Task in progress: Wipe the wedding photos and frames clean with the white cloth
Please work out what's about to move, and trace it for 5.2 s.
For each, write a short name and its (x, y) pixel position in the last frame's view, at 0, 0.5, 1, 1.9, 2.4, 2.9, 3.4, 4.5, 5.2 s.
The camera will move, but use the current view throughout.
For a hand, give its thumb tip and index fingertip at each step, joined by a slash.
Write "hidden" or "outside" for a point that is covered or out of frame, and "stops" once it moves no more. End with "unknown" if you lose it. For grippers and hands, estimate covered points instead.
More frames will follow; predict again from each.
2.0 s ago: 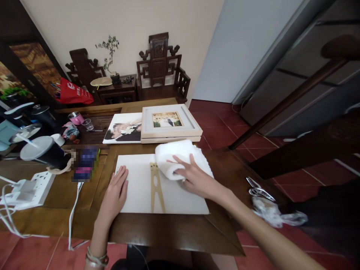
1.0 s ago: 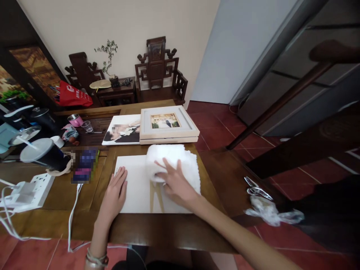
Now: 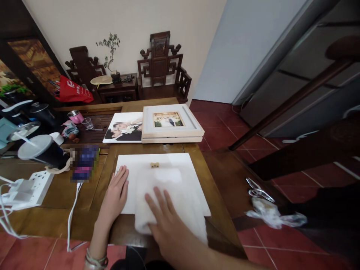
white cloth: (169, 201) (159, 168) (160, 197) (160, 173) (145, 156) (192, 185) (180, 156) (194, 186) (182, 160)
right hand: (149, 230)/(151, 228) (146, 183)/(140, 180) (155, 228)/(143, 224) (154, 195)/(144, 191) (138, 167)/(131, 165) (199, 212)/(183, 213) (180, 171)/(170, 167) (201, 214)/(185, 211) (179, 178)/(168, 174)

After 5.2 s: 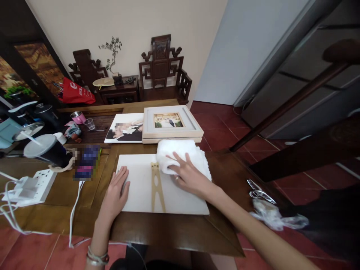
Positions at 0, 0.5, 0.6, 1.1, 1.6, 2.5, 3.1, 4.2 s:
white cloth: (182, 159) (203, 213) (194, 191) (174, 196) (165, 161) (153, 167) (156, 164) (130, 157)
right hand: (179, 177)/(168, 173) (220, 249)/(197, 248) (204, 219)/(185, 216) (171, 226)/(154, 219) (156, 181)/(147, 174) (139, 186)/(136, 180) (145, 184)/(138, 178) (123, 170)/(117, 168)

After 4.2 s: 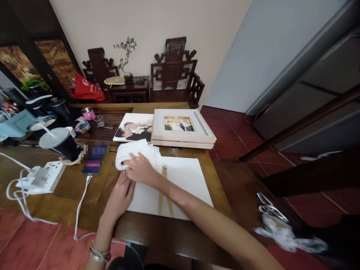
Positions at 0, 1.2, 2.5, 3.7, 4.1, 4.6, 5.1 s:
white cloth: (138, 156) (192, 164) (204, 206) (191, 160) (211, 220) (190, 170) (190, 201)
right hand: (131, 169)/(125, 166) (194, 183)/(181, 180) (222, 241)/(200, 239) (191, 177)/(179, 174) (231, 259)/(204, 257) (185, 191)/(172, 184) (201, 232)/(177, 227)

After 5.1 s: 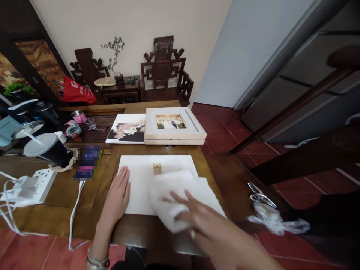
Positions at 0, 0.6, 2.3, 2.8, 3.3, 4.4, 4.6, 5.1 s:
white cloth: (184, 199) (171, 217) hidden (148, 187) (156, 174) (180, 163) (184, 161) (201, 205)
left hand: (130, 184)/(132, 169) (129, 184)/(131, 169) (127, 187)/(129, 168) (114, 185)/(117, 167) (128, 187)/(128, 169) (129, 186)/(131, 169) stops
right hand: (196, 228)/(173, 227) (165, 256)/(150, 247) unknown

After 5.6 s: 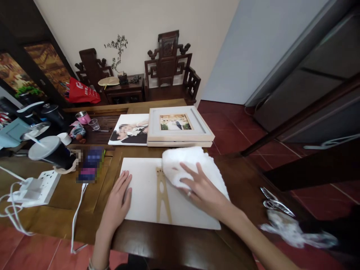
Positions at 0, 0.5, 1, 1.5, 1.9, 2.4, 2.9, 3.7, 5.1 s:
white cloth: (192, 173) (203, 195) (203, 197) (191, 171) (185, 222) (170, 164) (167, 209) (168, 197) hidden
right hand: (182, 187)/(178, 187) (197, 221)/(194, 224) (196, 219)/(185, 218) (177, 183)/(171, 183) (171, 248)/(159, 242) (154, 175)/(150, 171) (148, 241)/(142, 231) (147, 219)/(141, 214) unknown

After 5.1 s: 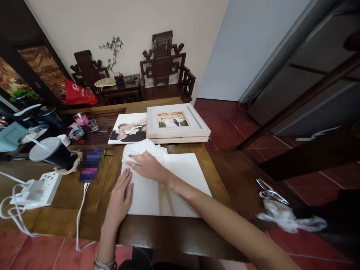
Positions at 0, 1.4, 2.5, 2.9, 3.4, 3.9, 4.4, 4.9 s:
white cloth: hidden (199, 193) (193, 193) (179, 173) (171, 171) (177, 216) (161, 173) (158, 167)

